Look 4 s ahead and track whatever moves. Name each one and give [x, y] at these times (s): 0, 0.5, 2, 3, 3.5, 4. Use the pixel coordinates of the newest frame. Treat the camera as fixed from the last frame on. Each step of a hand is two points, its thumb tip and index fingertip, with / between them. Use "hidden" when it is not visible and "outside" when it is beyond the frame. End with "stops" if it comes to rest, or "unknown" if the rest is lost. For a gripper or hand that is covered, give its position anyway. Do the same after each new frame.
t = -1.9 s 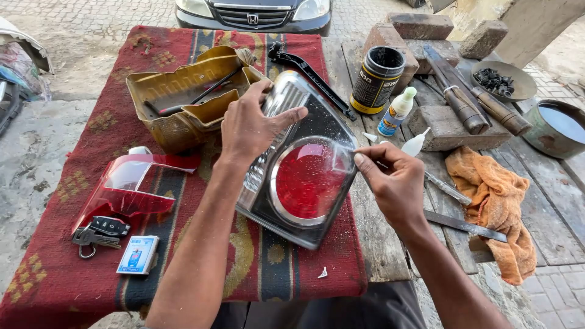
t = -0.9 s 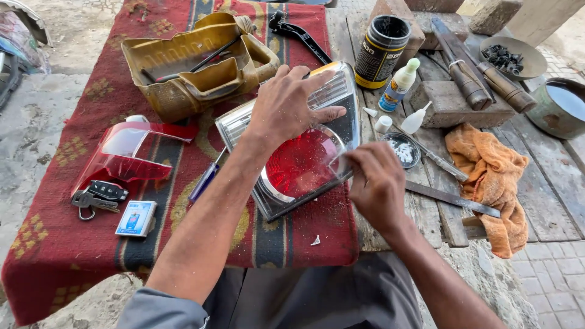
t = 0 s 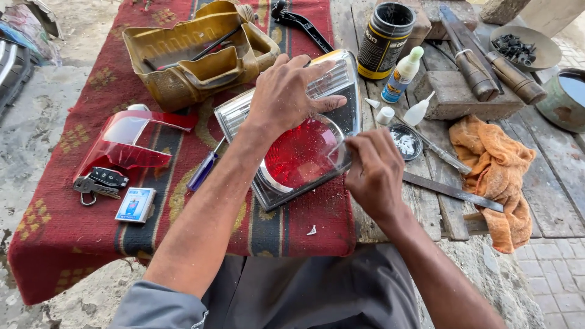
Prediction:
right hand: [347, 145]/[348, 141] [352, 148]/[341, 151] [356, 138]/[348, 140] [349, 151]/[341, 152] [351, 147]/[342, 148] [364, 138]/[356, 140]

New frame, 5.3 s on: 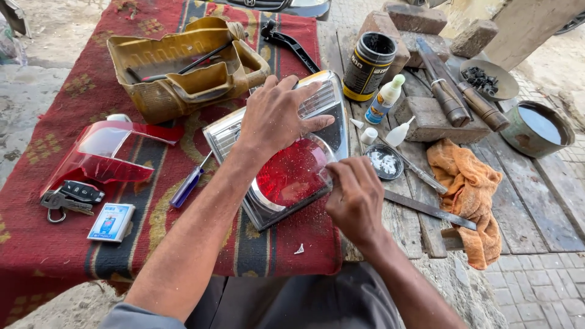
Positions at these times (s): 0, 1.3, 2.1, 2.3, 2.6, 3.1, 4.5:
right hand: [335, 171]/[325, 172] [345, 162]/[335, 163] [335, 174]/[326, 173] [335, 172]/[327, 171] [338, 167]/[331, 167] [342, 163]/[332, 163] [344, 161]/[334, 163]

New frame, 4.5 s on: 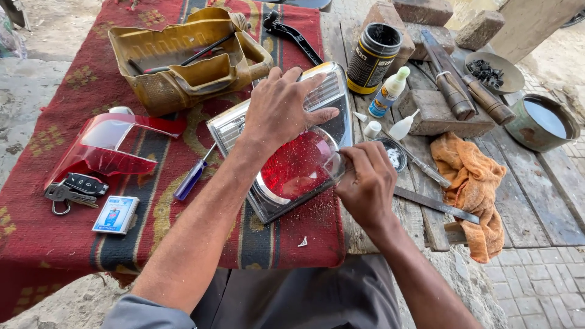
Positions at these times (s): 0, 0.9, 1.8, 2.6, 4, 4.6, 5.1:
small metal scraper blade: [333, 160] [328, 167] [327, 169] [330, 161] [332, 169] [360, 156] [326, 169]
right hand: [347, 155]/[337, 156] [338, 165]/[328, 167] [336, 167]/[327, 169] [344, 154]/[334, 156] [345, 168]/[334, 170] [365, 155]/[361, 155] [331, 165]/[325, 166]

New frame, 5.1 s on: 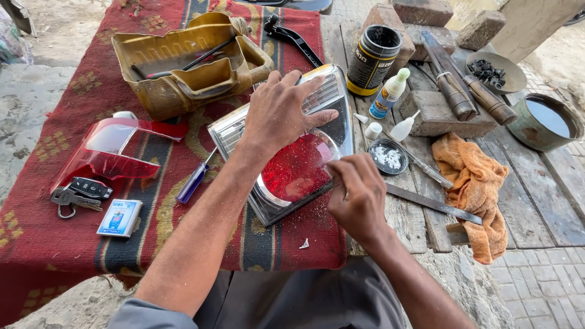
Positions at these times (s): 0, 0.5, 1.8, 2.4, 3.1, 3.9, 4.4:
right hand: [332, 167]/[326, 167] [335, 168]/[328, 167] [331, 169]/[324, 169] [337, 164]/[333, 162] [334, 171]/[329, 168] [340, 159]/[337, 160] [344, 160]/[341, 159]

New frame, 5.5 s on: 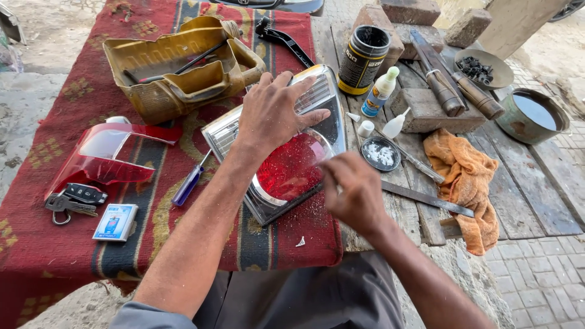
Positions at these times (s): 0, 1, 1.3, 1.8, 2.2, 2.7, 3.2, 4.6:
small metal scraper blade: [322, 171] [358, 167] stops
left hand: [325, 113]/[310, 81] [357, 217]/[351, 171] [299, 241]/[308, 199] [339, 197]/[330, 144] [321, 234]/[329, 189] [342, 220]/[341, 160] [342, 259]/[352, 200] [327, 177]/[317, 124]
right hand: [320, 169]/[317, 169] [366, 146]/[361, 143] [363, 148]/[360, 145] [365, 149]/[359, 145] stops

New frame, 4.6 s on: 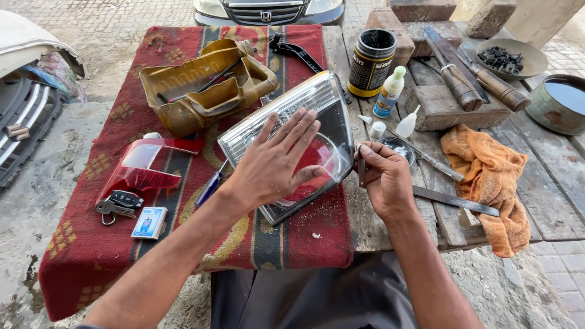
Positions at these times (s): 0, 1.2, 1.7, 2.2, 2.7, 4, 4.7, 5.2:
left hand: [326, 175]/[318, 125] [335, 237]/[344, 184] [343, 211]/[349, 159] [306, 250]/[318, 195] [328, 237]/[342, 186] [338, 219]/[348, 173] [340, 215]/[344, 169] [334, 138]/[326, 95]

